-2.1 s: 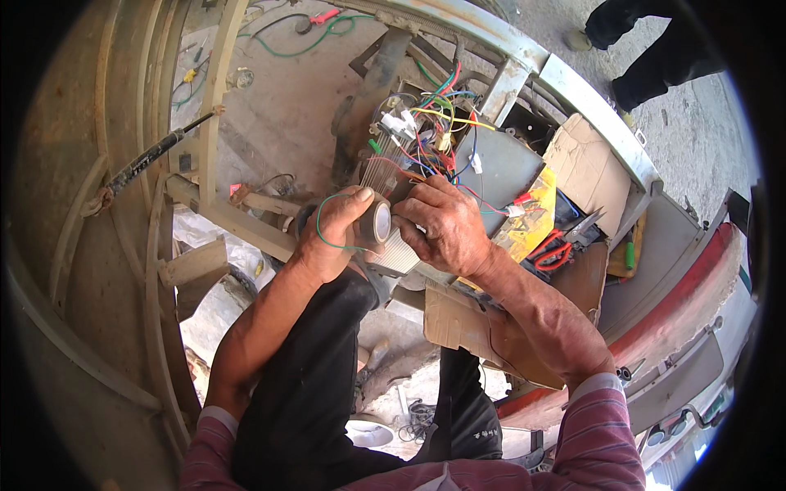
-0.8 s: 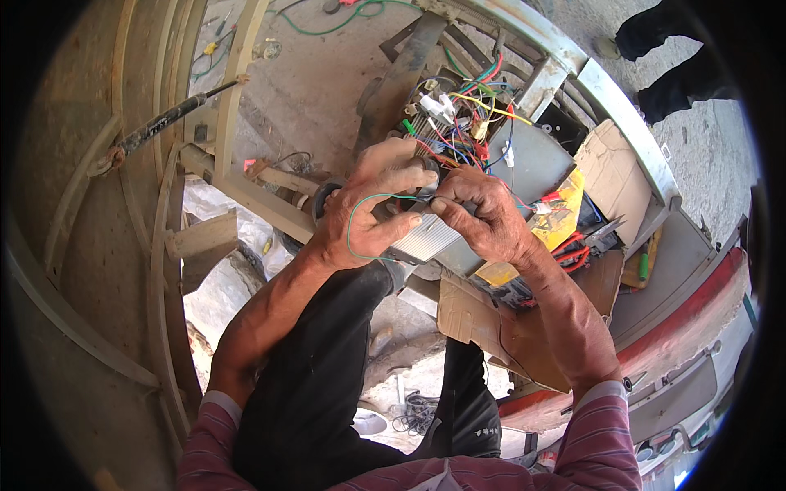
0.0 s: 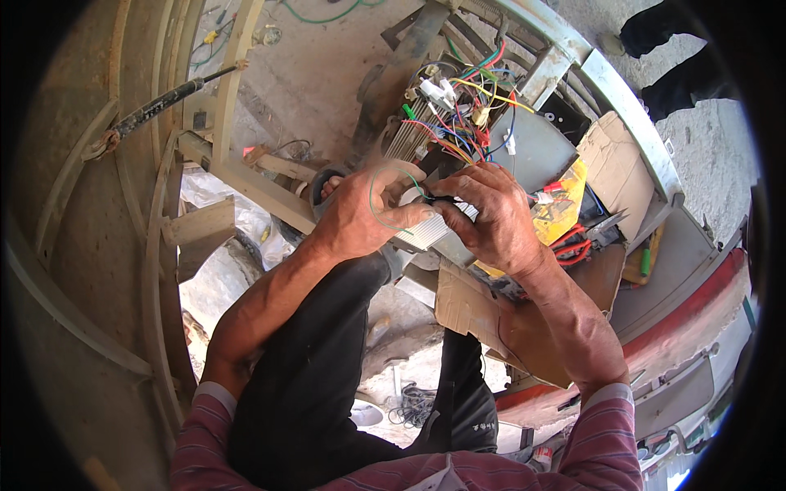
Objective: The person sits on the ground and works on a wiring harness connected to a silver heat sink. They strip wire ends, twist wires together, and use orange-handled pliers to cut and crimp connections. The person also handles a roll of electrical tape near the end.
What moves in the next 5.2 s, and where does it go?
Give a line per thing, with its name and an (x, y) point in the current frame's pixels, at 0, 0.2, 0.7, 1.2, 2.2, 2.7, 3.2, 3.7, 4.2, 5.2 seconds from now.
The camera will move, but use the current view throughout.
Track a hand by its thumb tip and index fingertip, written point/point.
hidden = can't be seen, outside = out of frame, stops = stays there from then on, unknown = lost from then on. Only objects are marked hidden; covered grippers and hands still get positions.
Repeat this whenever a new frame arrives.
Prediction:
black electrical tape roll: (414, 199) (415, 204) (410, 208) (411, 213) (428, 262) (432, 254) (435, 249) (436, 247) (442, 234) hidden
thin green wire: (381, 176) (384, 197) (390, 167) (392, 155) (393, 168) (402, 168) (386, 181) (408, 166) (480, 95) (597, 138)
left hand: (426, 214)/(420, 184) (424, 219)/(423, 186) (430, 225)/(419, 194) (429, 225)/(422, 202) (438, 288)/(432, 264) (443, 270)/(431, 258) (436, 269)/(431, 248) (439, 269)/(437, 234) (447, 257)/(445, 230) (497, 246)/(512, 231)
right hand: (444, 210)/(439, 191) (448, 214)/(443, 199) (441, 205)/(439, 195) (442, 205)/(442, 195) (436, 175)/(443, 169) (446, 179)/(455, 175) (441, 183)/(448, 174) (450, 177)/(456, 169) (487, 153)/(483, 134) (580, 146)/(561, 133)

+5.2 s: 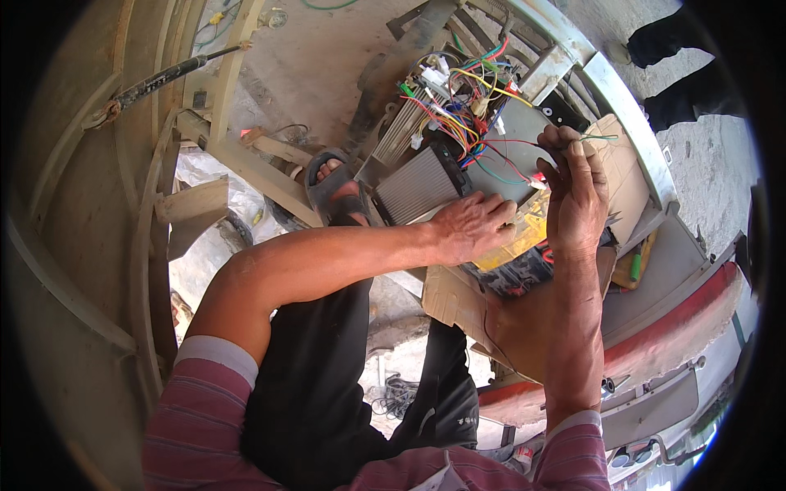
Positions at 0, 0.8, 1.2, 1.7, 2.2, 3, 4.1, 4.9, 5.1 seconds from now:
thin green wire: (594, 137) (593, 157) (595, 159) (618, 122) (617, 160) (586, 243) (576, 270) (594, 274) (589, 276)
multicolored wiring harness: (457, 126) (457, 126) (457, 126) (457, 126) (457, 126) (457, 132) (445, 136) (458, 192) (452, 173)
left hand: (488, 238)/(503, 225) (486, 233)/(508, 214) (501, 242)/(519, 227) (540, 235)/(548, 222) (507, 239)/(517, 229) (447, 167)/(440, 151) (442, 173)/(447, 164) (438, 209)/(465, 201) (429, 185)/(451, 177)
right hand: (576, 144)/(558, 130) (572, 159)/(551, 152) (578, 158)/(559, 151) (611, 142)/(586, 135) (598, 195)/(576, 181) (567, 276)/(550, 274) (562, 297)/(544, 291) (580, 303)/(563, 300) (576, 307)/(559, 305)

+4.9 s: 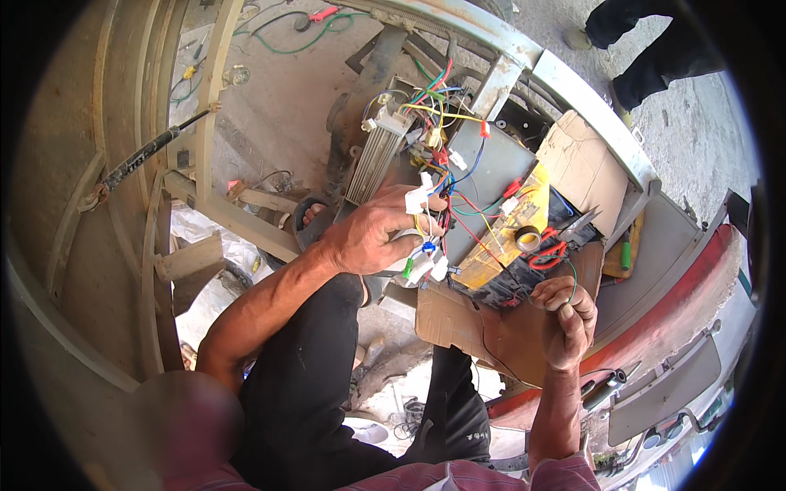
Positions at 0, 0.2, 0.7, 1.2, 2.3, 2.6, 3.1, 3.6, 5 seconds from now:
thin green wire: (574, 277) (568, 280) (560, 289) (557, 296) (573, 294) (588, 291) (604, 297) (606, 291) (607, 290)
silver finned controller with black ends: (399, 249) (399, 249) (399, 249) (399, 249) (410, 246) (416, 251) (434, 267) stops
dusty silver finned controller: (375, 160) (375, 160) (375, 160) (375, 160) (351, 148) (364, 178) (364, 179) (360, 183) (311, 193)
multicolored wiring harness: (430, 221) (420, 204) (435, 220) (431, 154) (423, 171) (495, 209) stops
left hand: (411, 241)/(435, 230) (399, 221)/(418, 209) (402, 243)/(420, 240) (433, 165)/(428, 162) (378, 179)/(393, 148) (352, 178)/(367, 164) (359, 166)/(366, 160) (332, 144)/(333, 147) (327, 132)/(307, 96)
right hand: (563, 309)/(546, 308) (560, 313)/(543, 313) (549, 325)/(536, 322) (545, 330)/(531, 328) (572, 329)/(559, 332) (589, 326)/(577, 326) (604, 326)/(593, 324) (606, 319)/(596, 320) (606, 316)/(597, 316)

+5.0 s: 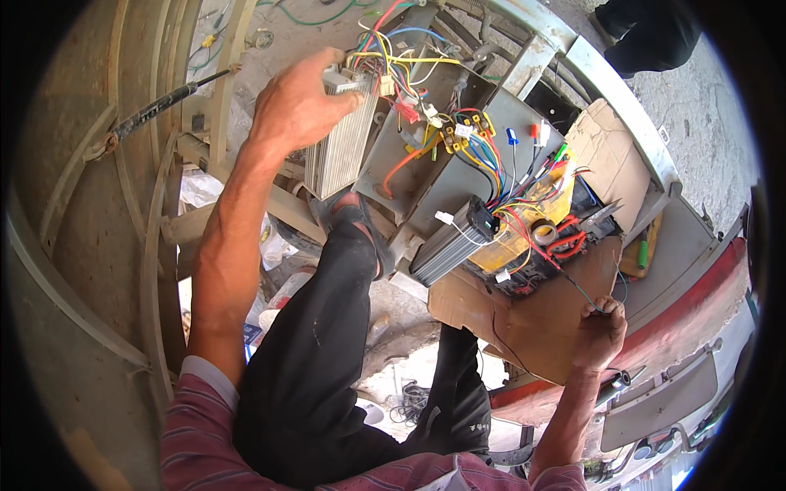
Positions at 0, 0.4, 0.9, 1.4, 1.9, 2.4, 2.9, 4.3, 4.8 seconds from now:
thin green wire: (623, 286) (627, 283) (626, 284) (625, 287) (628, 289) (625, 248) (524, 112) (459, 105) (459, 108)
dusty silver finned controller: (341, 135) (362, 166) (350, 160) (342, 156) stops
left hand: (353, 93)/(335, 57) (373, 134)/(361, 105) (372, 137)/(364, 102) (324, 127)/(316, 113) (434, 159)/(436, 151) (437, 137)/(437, 146) (446, 143)/(449, 146) (429, 114)/(430, 114) (428, 125)/(430, 115)
right hand: (619, 313)/(611, 312) (623, 312)/(615, 313) (622, 314)/(613, 315) (621, 314)/(612, 316) (626, 320)/(609, 326) (630, 276)/(607, 287) (525, 133)/(497, 134) (443, 121)/(445, 120) (443, 124)/(445, 123)

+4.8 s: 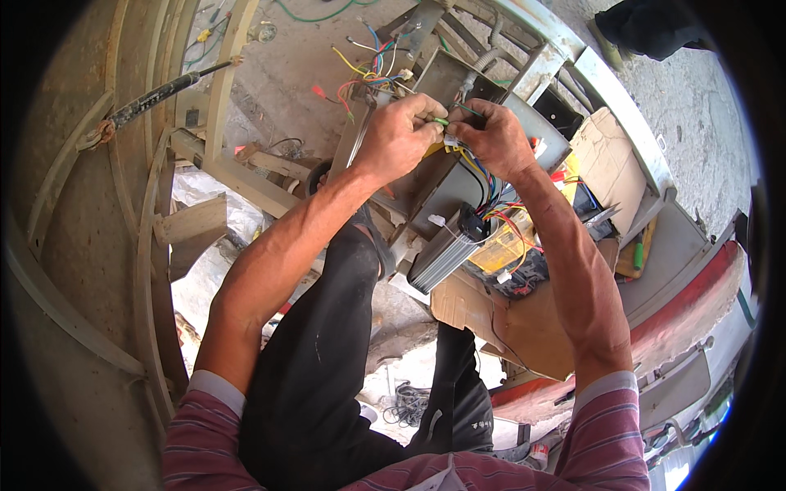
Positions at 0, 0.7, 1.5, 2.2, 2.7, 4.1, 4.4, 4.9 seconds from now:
thin green wire: (467, 110) (469, 112) (463, 107) (458, 106) (458, 97) (449, 93) (448, 92) (437, 93)
silver finned controller with black ends: (447, 252) (447, 252) (447, 252) (423, 240) (413, 240) stops
left hand: (437, 126)/(439, 117) (436, 127)/(439, 127) (432, 123)/(433, 96) (426, 122)/(434, 117) (416, 111)/(425, 109) (413, 91)/(413, 80) (401, 89)/(403, 76) (409, 101)/(413, 99)
right hand: (451, 126)/(452, 124) (450, 129)/(448, 115) (476, 119)/(457, 120) (474, 106)/(463, 124) (448, 105)/(436, 101) (429, 110)/(432, 109) (429, 108)/(429, 110) (424, 107)/(426, 109)

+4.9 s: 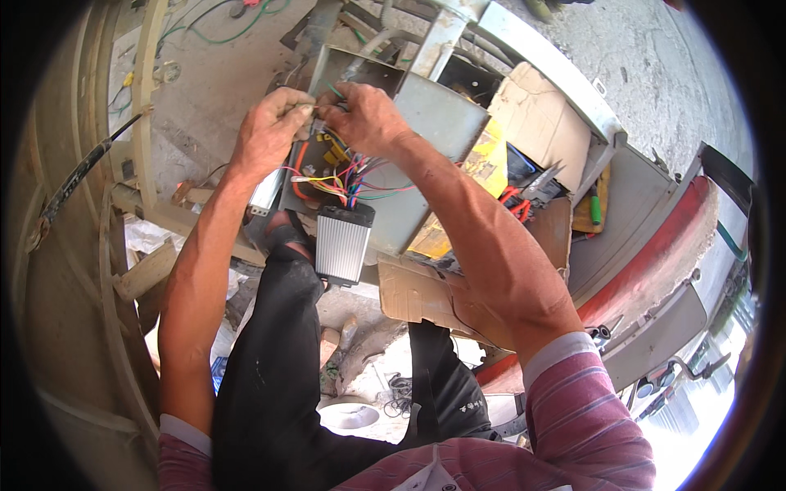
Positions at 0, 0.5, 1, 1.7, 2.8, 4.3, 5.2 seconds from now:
thin green wire: (336, 92) (349, 90) (351, 93) (403, 228) (418, 221) (421, 235) (422, 233)
multicolored wiring harness: (344, 179) (344, 179) (343, 175) (347, 172) (363, 162) (387, 171) (383, 171)
left hand: (308, 108)/(313, 105) (259, 128)/(259, 120) (310, 182)/(308, 165) (336, 238)/(345, 225) (381, 199)/(371, 195) (406, 160)/(404, 171) (400, 155)/(401, 157)
right hand: (324, 110)/(329, 111) (330, 108)/(334, 107) (341, 112)/(341, 99) (349, 237)/(335, 209) (356, 215)/(357, 214) (367, 230)/(357, 229) (371, 227)/(360, 229)

